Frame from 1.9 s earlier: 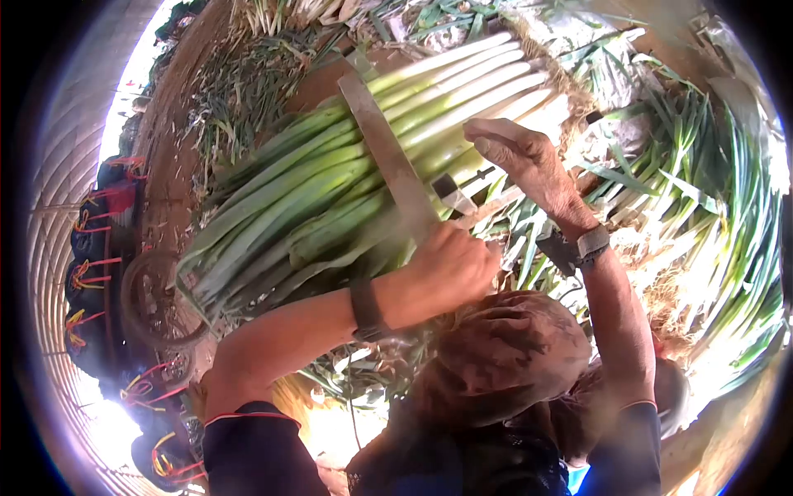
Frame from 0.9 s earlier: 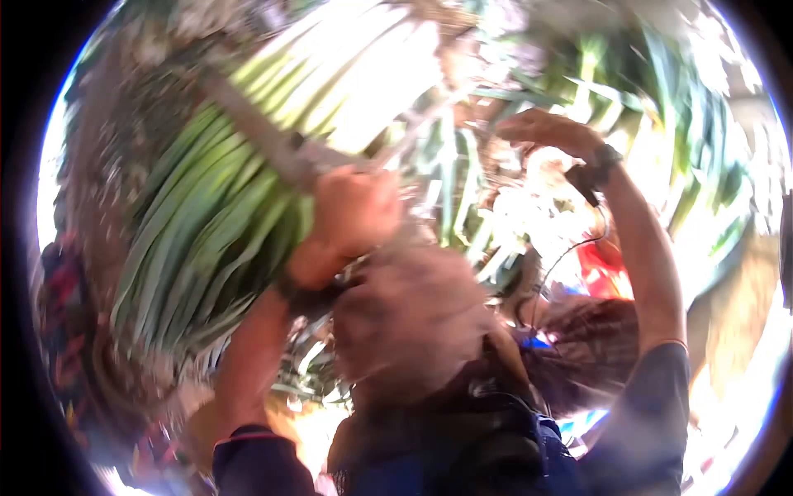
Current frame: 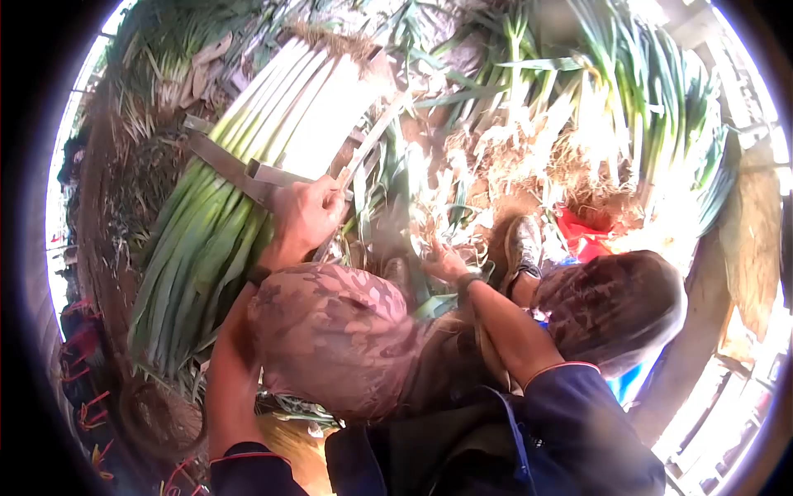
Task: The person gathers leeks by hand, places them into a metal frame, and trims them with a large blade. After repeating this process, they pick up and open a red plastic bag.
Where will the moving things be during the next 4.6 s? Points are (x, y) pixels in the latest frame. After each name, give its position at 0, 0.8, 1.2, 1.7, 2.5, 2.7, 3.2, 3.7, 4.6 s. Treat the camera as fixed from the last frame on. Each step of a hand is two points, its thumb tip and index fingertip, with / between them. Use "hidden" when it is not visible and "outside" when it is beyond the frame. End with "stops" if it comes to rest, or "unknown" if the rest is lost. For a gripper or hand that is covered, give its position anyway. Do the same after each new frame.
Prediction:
long flat metal blade bar: (233, 170) (227, 197) (207, 208) (223, 195) (231, 182) (229, 186) (229, 193) (233, 181) (244, 203)
pronged metal frame piece: hidden hidden hidden hidden (398, 137) (366, 85) (530, 31) (525, 33) (537, 31)
left hand: (339, 191)/(337, 186) (335, 182)/(343, 163) (326, 193)/(323, 196) (337, 216)/(335, 219) (348, 231)/(340, 223) (346, 226)/(339, 218) (339, 222)/(333, 213) (341, 229)/(335, 216) (329, 205)/(325, 190)
right hand: (423, 254)/(435, 233) (508, 124)/(501, 107) (462, 160)/(446, 131) (498, 107)/(507, 118) (402, 99)/(398, 100) (383, 85)/(376, 101) (536, 22)/(518, 32) (521, 59)/(518, 63) (714, 448)/(719, 436)

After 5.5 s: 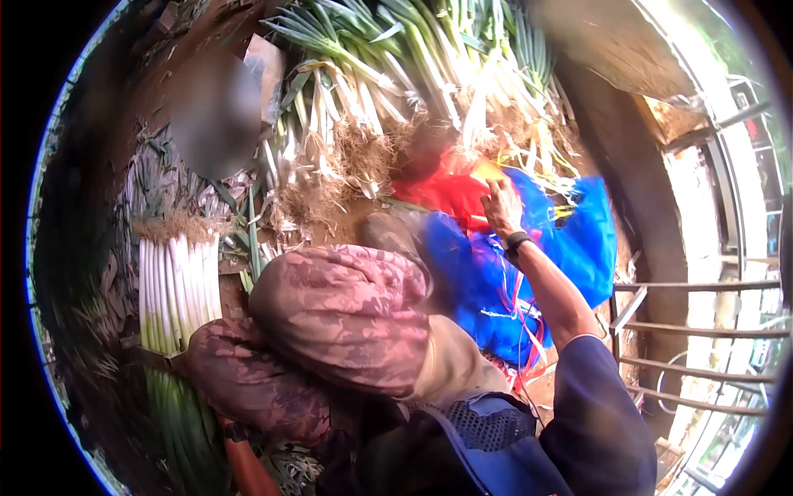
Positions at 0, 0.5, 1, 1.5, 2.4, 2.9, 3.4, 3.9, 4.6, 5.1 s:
long flat metal blade bar: (161, 362) (164, 362) (166, 364) (153, 365) (163, 384) stops
red plastic bag: (451, 196) (454, 192) (455, 192) (470, 190) (465, 240) (415, 299) (386, 311) (380, 330) (436, 269) (415, 267)
left hand: (219, 367)/(212, 354) (222, 373)/(217, 362) (226, 381)/(222, 371) (182, 335)/(180, 325) (467, 303)/(465, 275) (389, 364)/(386, 307) (332, 400)/(319, 358) (324, 390)/(300, 336) (347, 345)/(354, 325) (293, 290)/(288, 276)
right hand: (483, 194)/(488, 178) (498, 177)/(500, 182) (496, 183)/(496, 185) (546, 180)/(549, 178) (561, 282)/(553, 267) (468, 268)/(427, 282) (494, 347)/(438, 285) (443, 332)/(421, 311) (399, 360)/(379, 319) (508, 284)/(503, 266)

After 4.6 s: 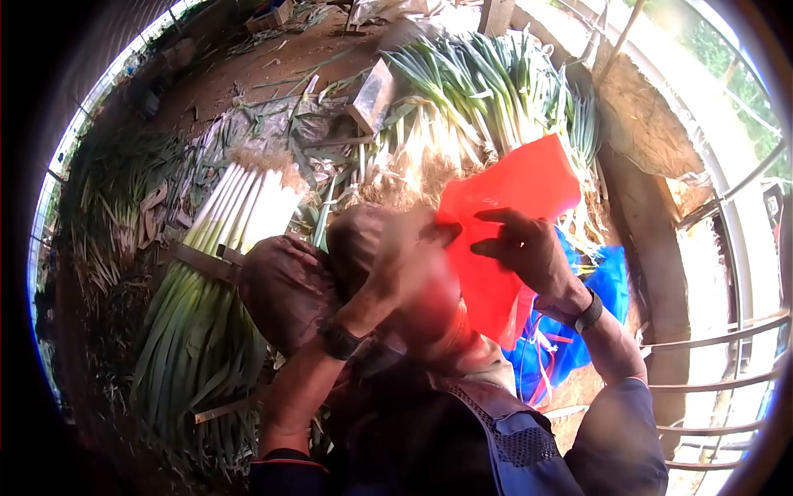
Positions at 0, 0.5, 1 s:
red plastic bag: (502, 229) (487, 226) (477, 247)
left hand: (453, 225)/(459, 217) (407, 204)/(402, 199) (451, 199)/(490, 146)
right hand: (481, 250)/(480, 212) (560, 176)/(557, 173) (511, 205)/(511, 196)

